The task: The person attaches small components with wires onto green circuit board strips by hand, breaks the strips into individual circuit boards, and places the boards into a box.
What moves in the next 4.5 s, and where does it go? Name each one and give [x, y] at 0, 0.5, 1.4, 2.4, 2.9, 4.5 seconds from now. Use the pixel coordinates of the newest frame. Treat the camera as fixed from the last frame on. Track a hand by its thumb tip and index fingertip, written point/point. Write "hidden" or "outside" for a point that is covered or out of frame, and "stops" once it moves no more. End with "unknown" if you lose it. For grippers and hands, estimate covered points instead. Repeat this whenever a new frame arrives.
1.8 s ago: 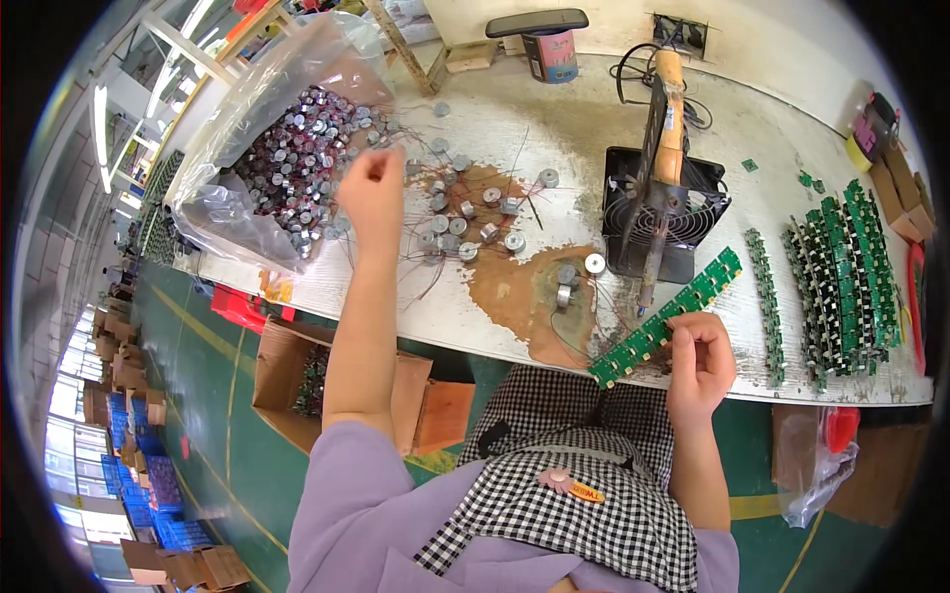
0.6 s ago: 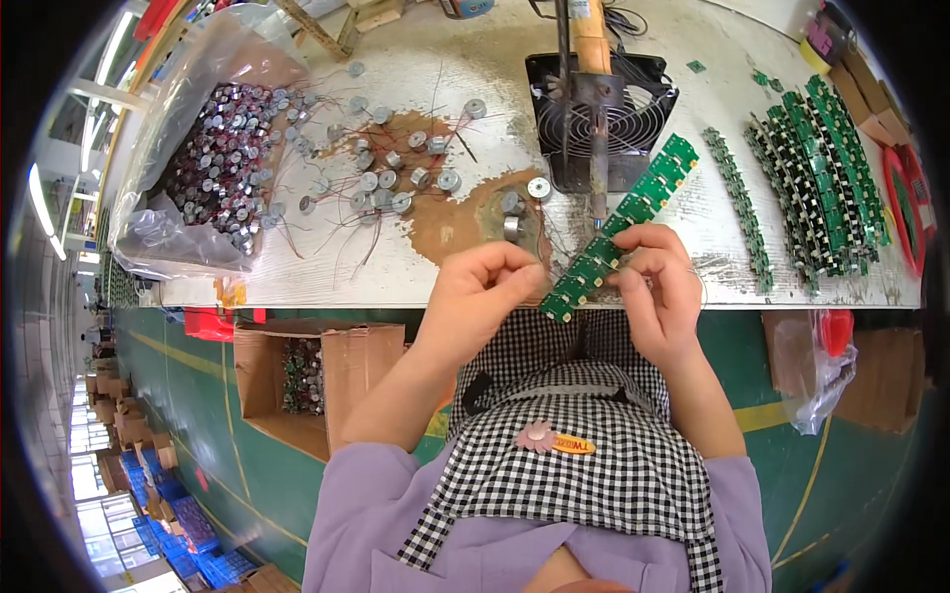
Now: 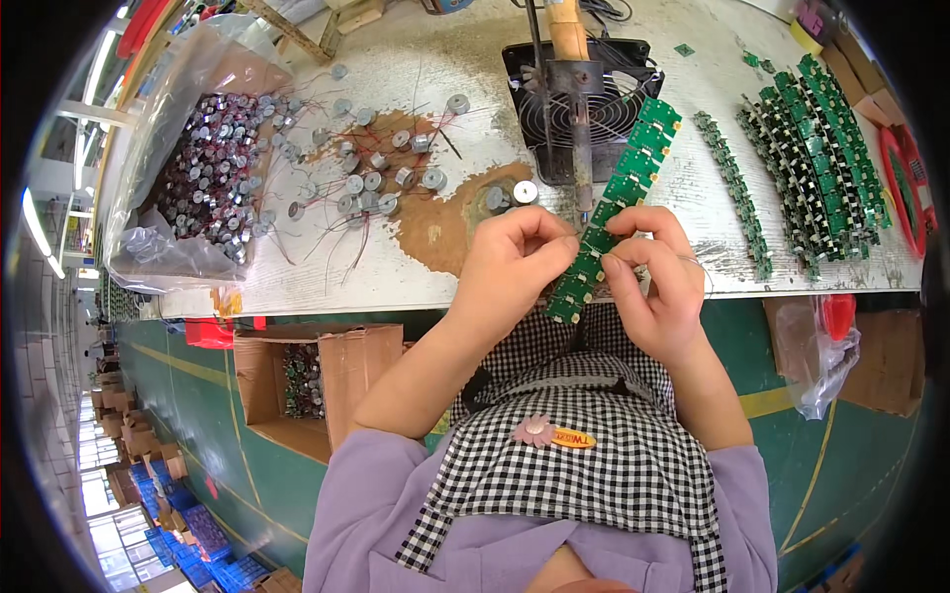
green circuit board strip: [616, 208] [613, 202] [613, 218] [598, 252] [605, 259] [604, 241]
left hand: [574, 242]/[571, 246] [571, 237]/[565, 242] [575, 253]/[566, 255] [365, 116]/[368, 122] [346, 151]/[342, 146] [566, 256]/[560, 253]
right hand: [611, 258]/[619, 255] [607, 252]/[617, 250] [606, 257]/[614, 253] [630, 237]/[629, 243] [634, 244]/[637, 253] [613, 268]/[626, 267]

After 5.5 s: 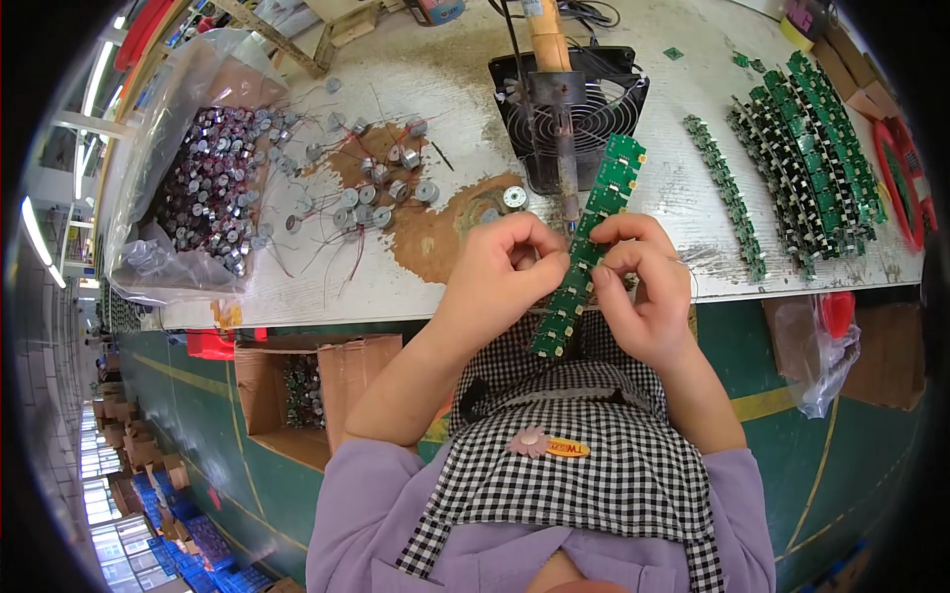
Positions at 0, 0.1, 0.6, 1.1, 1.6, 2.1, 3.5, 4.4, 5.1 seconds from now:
green circuit board strip: [591, 243] [589, 243] [584, 243] [585, 273] [583, 273] [584, 275] [580, 249] [578, 259] [579, 270]
thin solder wire: hidden hidden [668, 260] hidden hidden hidden [665, 240] [664, 253] hidden
left hand: [560, 268]/[553, 266] [560, 260]/[553, 259] [556, 258]/[550, 258] [327, 145]/[316, 131] [336, 126]/[338, 118] [292, 120]/[286, 103] [562, 240]/[557, 241] [559, 237]/[551, 244] [472, 183]/[458, 156]
right hand: [597, 270]/[607, 268] [595, 264]/[604, 262] [591, 264]/[599, 259] [631, 235]/[629, 242] [623, 232]/[623, 238] [618, 238]/[622, 245] [599, 252]/[607, 248] [595, 258]/[602, 256] [638, 233]/[636, 239]

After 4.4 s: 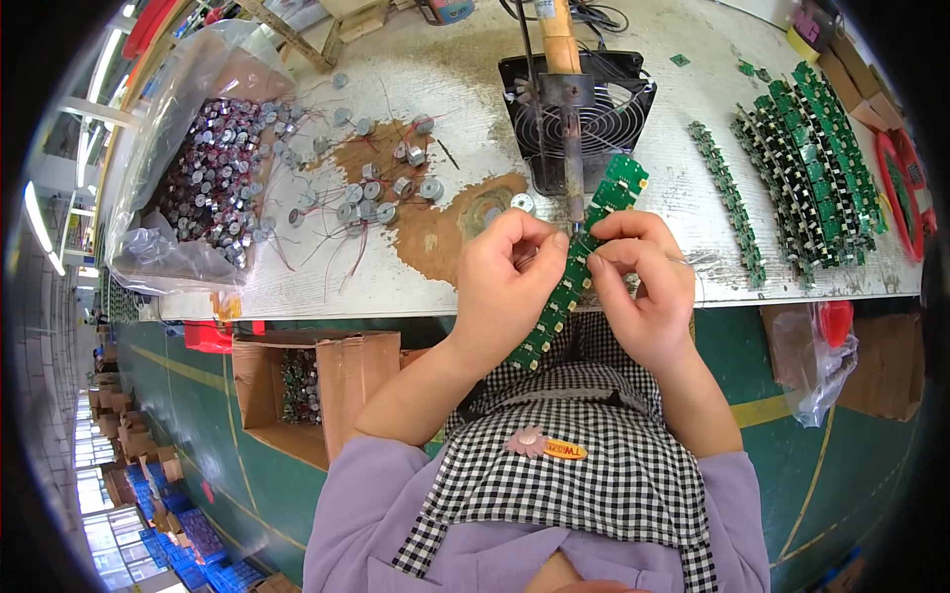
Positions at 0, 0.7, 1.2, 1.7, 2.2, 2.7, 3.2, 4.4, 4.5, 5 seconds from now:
green circuit board strip: [579, 261] [580, 272] [573, 283] [579, 272] [577, 279] [570, 276] [565, 290] [563, 285] [564, 285] [577, 300]
left hand: [560, 239]/[552, 245] [475, 183]/[462, 155] [319, 151]/[319, 145] [509, 251]/[512, 249] [567, 250]/[562, 249] [563, 244]/[555, 244] [560, 262]/[552, 260] [560, 255]/[553, 252] [560, 255]/[552, 255] [571, 268]/[563, 268]
right hand: [596, 260]/[603, 258] [639, 237]/[637, 243] [634, 238]/[632, 244] [608, 250]/[612, 247] [609, 263]/[615, 263] [601, 254]/[610, 255] [601, 270]/[611, 269] [595, 257]/[604, 257] [594, 259]/[603, 259] [611, 259]/[616, 257]

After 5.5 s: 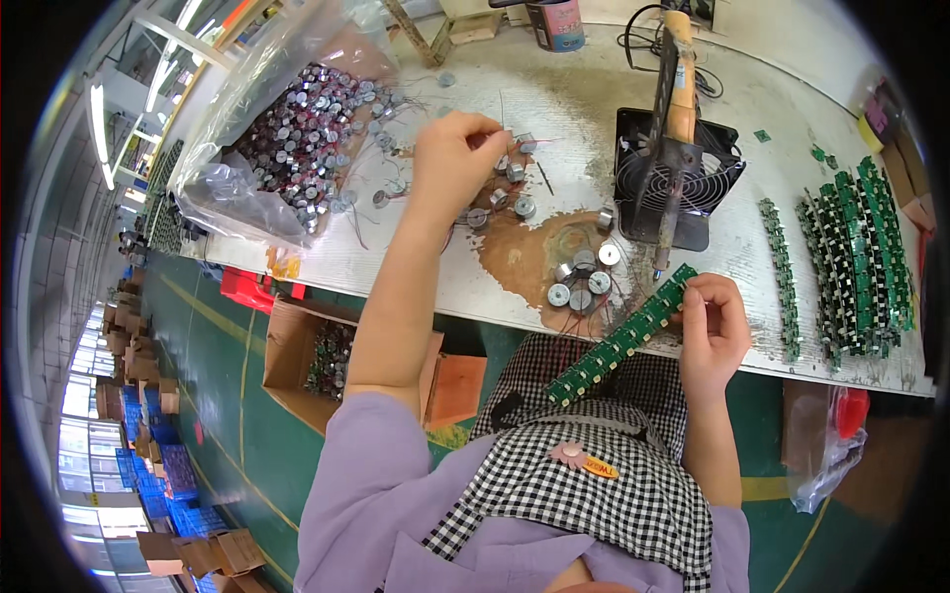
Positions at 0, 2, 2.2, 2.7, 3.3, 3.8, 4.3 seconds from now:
left hand: [496, 137]/[489, 130] [546, 265]/[546, 267] [593, 290]/[596, 290] [629, 304]/[623, 310] [637, 289]/[633, 287] [639, 303]/[635, 300] [642, 284]/[632, 285]
right hand: [693, 291]/[693, 297] [669, 316]/[678, 318] [661, 316]/[668, 318] [664, 322]/[673, 325] [668, 301]/[676, 303] [675, 318]/[684, 318] [665, 304]/[671, 305]

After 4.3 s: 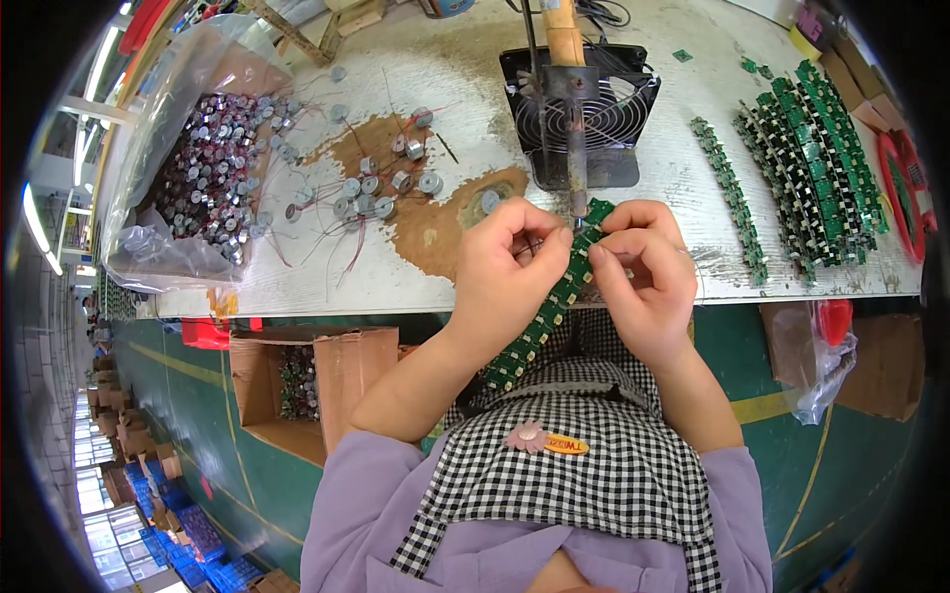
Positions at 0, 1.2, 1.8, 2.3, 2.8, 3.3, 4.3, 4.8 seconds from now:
green circuit board strip: [552, 298] [564, 310] [570, 306] [591, 299] [585, 301] [546, 316] stops
left hand: [566, 236]/[554, 239] [407, 133]/[403, 143] [299, 70]/[277, 60] [422, 148]/[417, 138] [497, 224]/[502, 219] [556, 264]/[553, 265] [564, 244]/[555, 248] [563, 253]/[558, 252]
right hand: [596, 252]/[602, 251] [622, 246]/[627, 251] [624, 244]/[630, 250] [642, 237]/[641, 245] [627, 244]/[626, 242] [600, 276]/[609, 274] [589, 261]/[598, 262] [598, 261]/[605, 258]

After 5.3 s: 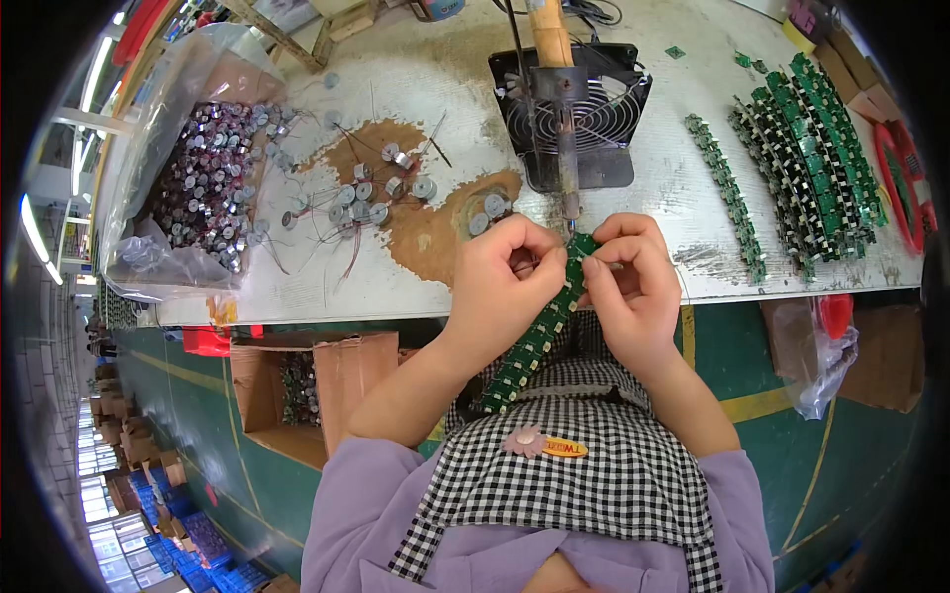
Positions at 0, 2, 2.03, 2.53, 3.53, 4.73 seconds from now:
green circuit board strip: [540, 331] [430, 294] [421, 306] [416, 310] [467, 304] [478, 334]
thin solder wire: [672, 265] [634, 399] [633, 402] hidden hidden hidden
left hand: [557, 256]/[552, 257] [323, 269]/[334, 254] [328, 272]/[339, 260] [387, 282]/[413, 262] [419, 248]/[433, 251] [447, 287]/[457, 271]
right hand: [587, 262]/[596, 260] [570, 376]/[582, 361] [556, 376]/[570, 356] [439, 322]/[451, 319] [466, 299]/[471, 301] [488, 332]/[491, 321]

